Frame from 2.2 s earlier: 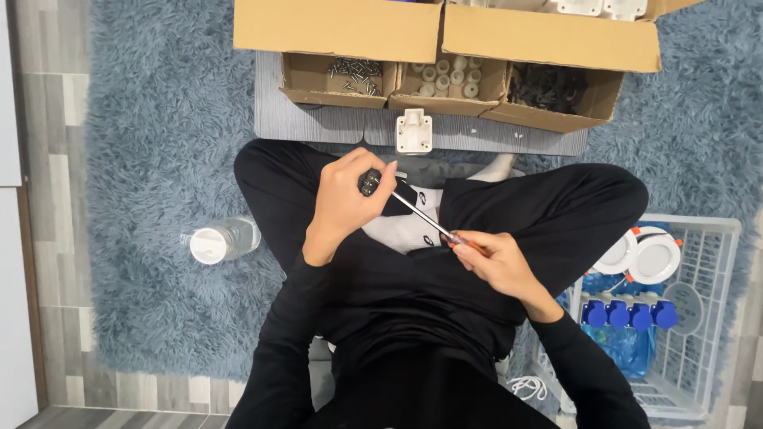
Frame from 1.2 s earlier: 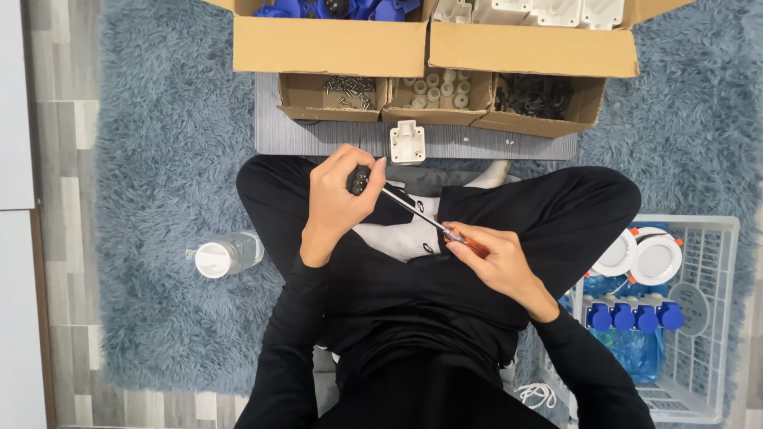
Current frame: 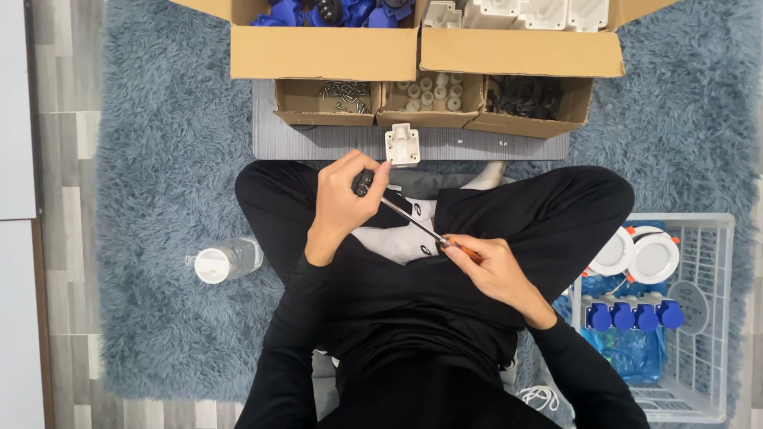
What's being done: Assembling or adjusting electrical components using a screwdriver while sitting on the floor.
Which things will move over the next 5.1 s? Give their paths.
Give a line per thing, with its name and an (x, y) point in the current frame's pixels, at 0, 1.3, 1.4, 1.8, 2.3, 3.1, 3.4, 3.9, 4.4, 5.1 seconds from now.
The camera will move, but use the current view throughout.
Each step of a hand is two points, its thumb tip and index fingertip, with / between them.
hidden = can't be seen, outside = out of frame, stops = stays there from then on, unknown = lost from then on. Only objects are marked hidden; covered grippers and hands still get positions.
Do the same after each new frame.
orange-handled screwdriver: (436, 237) (429, 254) (431, 260) (425, 265) (421, 259) (399, 306) (410, 310) stops
blue flip-lid socket with black back: (364, 182) (374, 187) (375, 187) (371, 192) (357, 193) (384, 207) (412, 230) (421, 249) (425, 252) (420, 247)
left hand: (388, 162)/(380, 182) (395, 165)/(386, 188) (395, 166)/(386, 188) (391, 176)/(379, 196) (380, 177)/(374, 193) (382, 201)/(396, 186) (405, 209)/(429, 206) (412, 212)/(436, 240) (424, 216)/(446, 250) (411, 216)/(428, 252)
right hand: (451, 250)/(440, 238) (447, 257)/(435, 268) (446, 257)/(431, 278) (441, 262)/(425, 283) (437, 259)/(423, 273) (410, 288)/(402, 280) (400, 256)/(425, 209) (441, 256)/(432, 236) (448, 260)/(446, 242) (454, 226)/(440, 223)

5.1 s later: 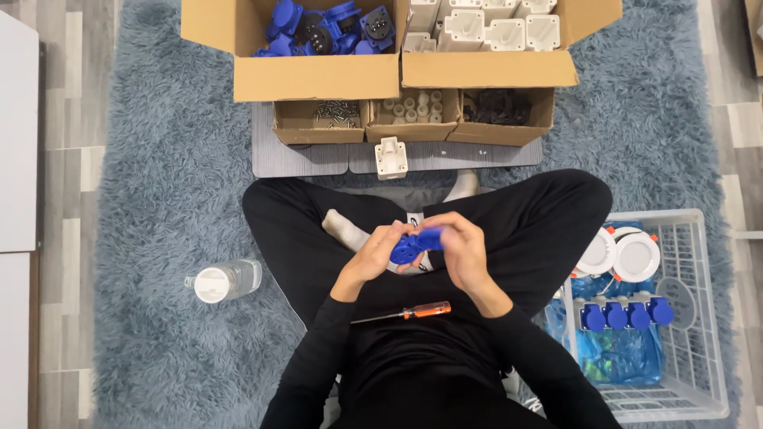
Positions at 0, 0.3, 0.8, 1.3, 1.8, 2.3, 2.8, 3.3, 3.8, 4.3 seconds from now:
blue flip-lid socket with black back: (409, 248) (407, 240) (405, 224) (406, 224) (409, 219) (407, 219) (405, 226) (411, 237) stops
left hand: (399, 219)/(417, 252) (396, 211)/(418, 226) (413, 231)/(407, 206) (419, 230)/(416, 207) (411, 237)/(413, 204) (409, 238)/(408, 201) (409, 246)/(401, 210) (409, 254)/(414, 216) stops
right hand: (439, 227)/(427, 226) (396, 257)/(411, 220) (400, 237)/(417, 211) (419, 235)/(422, 208) (416, 232)/(421, 216) (424, 231)/(419, 210) (432, 224)/(421, 211) (398, 239)/(392, 228) (412, 256)/(408, 245) (430, 283)/(428, 269)

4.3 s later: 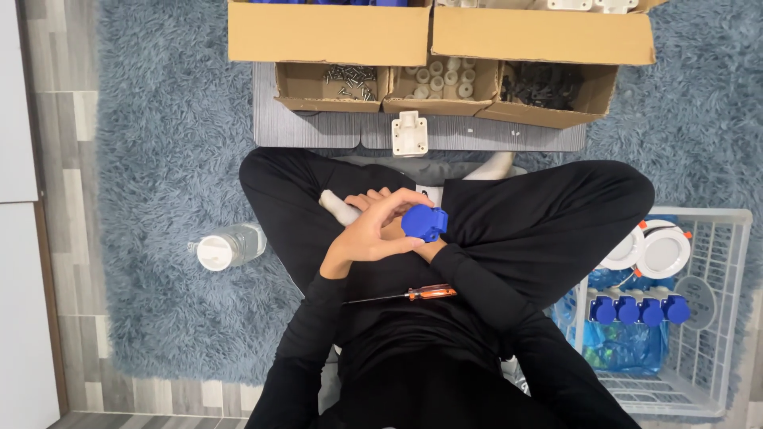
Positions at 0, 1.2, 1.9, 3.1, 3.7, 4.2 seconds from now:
blue flip-lid socket with black back: (423, 223) (372, 98) hidden hidden hidden hidden
white plastic socket housing: (409, 135) (409, 135) (409, 135) (435, 177) (415, 179) (423, 155)
left hand: (420, 241)/(430, 199) (366, 129)/(360, 77) (405, 165)/(383, 134) (444, 207)/(428, 152) (435, 210)/(419, 150) (434, 176)/(426, 133)
right hand: (437, 258)/(436, 243) (354, 228)/(357, 210) (364, 227)/(371, 216) (436, 198)/(464, 157) (449, 178)/(462, 153) (474, 151)/(476, 148)

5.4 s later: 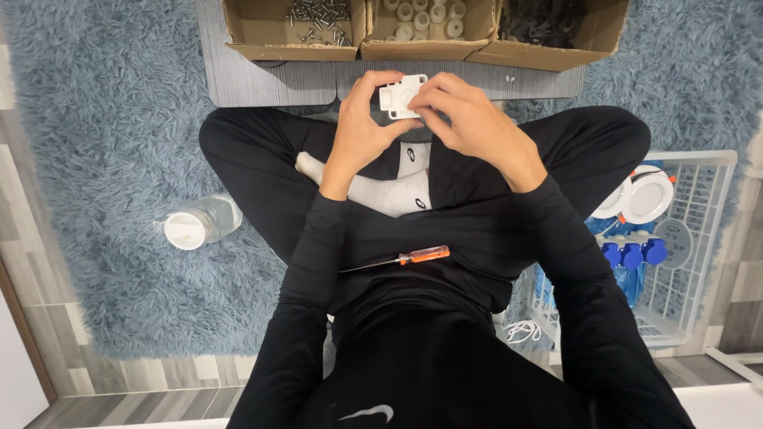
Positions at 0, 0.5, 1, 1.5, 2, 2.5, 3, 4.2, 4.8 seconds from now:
right hand: (423, 114)/(414, 107) (423, 113)/(417, 111) (423, 115)/(419, 113) (420, 114)/(418, 112) (420, 115)/(417, 112) (420, 114)/(414, 111) (422, 115)/(416, 108) (410, 118)/(404, 111) (410, 103)/(406, 105)

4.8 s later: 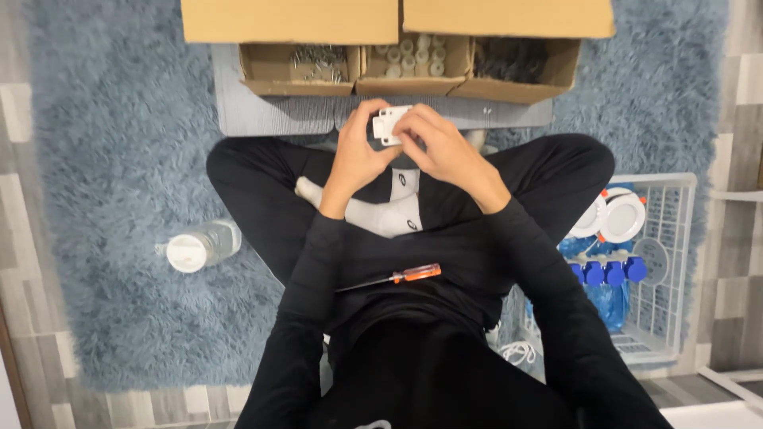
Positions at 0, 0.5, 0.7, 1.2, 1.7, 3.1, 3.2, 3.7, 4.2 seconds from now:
white plastic socket housing: (393, 125) (360, 153) (369, 142) (389, 145) (383, 131) (390, 138) (385, 139) (374, 151) (370, 146)
left hand: (403, 149)/(388, 110) (337, 128)/(359, 132) (358, 142)/(364, 119) (364, 145)/(372, 107) (375, 152)/(378, 116) (387, 157)/(387, 115) (383, 153)/(383, 108) (348, 119)/(381, 114) (373, 139)/(379, 123)
right hand: (402, 133)/(398, 136) (428, 106)/(423, 101) (425, 101)/(422, 94) (398, 168)/(392, 121) (400, 141)/(395, 94) (401, 142)/(395, 103) (396, 149)/(389, 111) (389, 180)/(364, 176) (383, 163)/(381, 116)

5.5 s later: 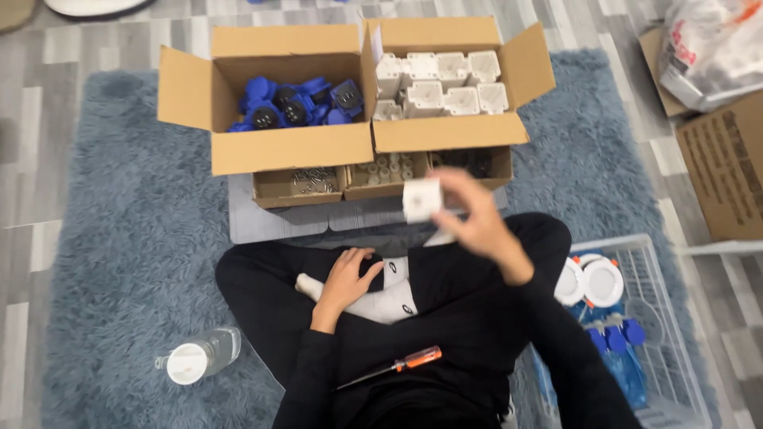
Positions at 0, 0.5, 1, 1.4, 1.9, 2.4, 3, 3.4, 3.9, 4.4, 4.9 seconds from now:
white plastic socket housing: (422, 199) (393, 81) (389, 103) hidden hidden hidden hidden hidden hidden hidden hidden
assembled white socket with blue lid: (579, 334) (579, 334) (579, 334) (579, 334) (569, 366) (601, 345) (420, 242) (374, 243) (371, 234) stops
left hand: (381, 265)/(374, 253) (387, 268)/(379, 258) (386, 274)/(379, 261) (397, 286)/(391, 270) (406, 290)/(397, 281) (406, 291)/(397, 281) (418, 261)/(406, 224) (382, 247)/(374, 223) (376, 237)/(372, 217) (372, 231)/(363, 228) (365, 232)/(370, 220)
right hand: (428, 215)/(429, 179) (399, 94)/(401, 61) (458, 134)/(462, 101) (660, 285)/(671, 271) (571, 362)/(590, 363) (590, 346)/(621, 338) (426, 253)/(450, 226) (395, 251)/(403, 221) (404, 237)/(413, 222) (384, 241)/(391, 215) (364, 247)/(373, 215)

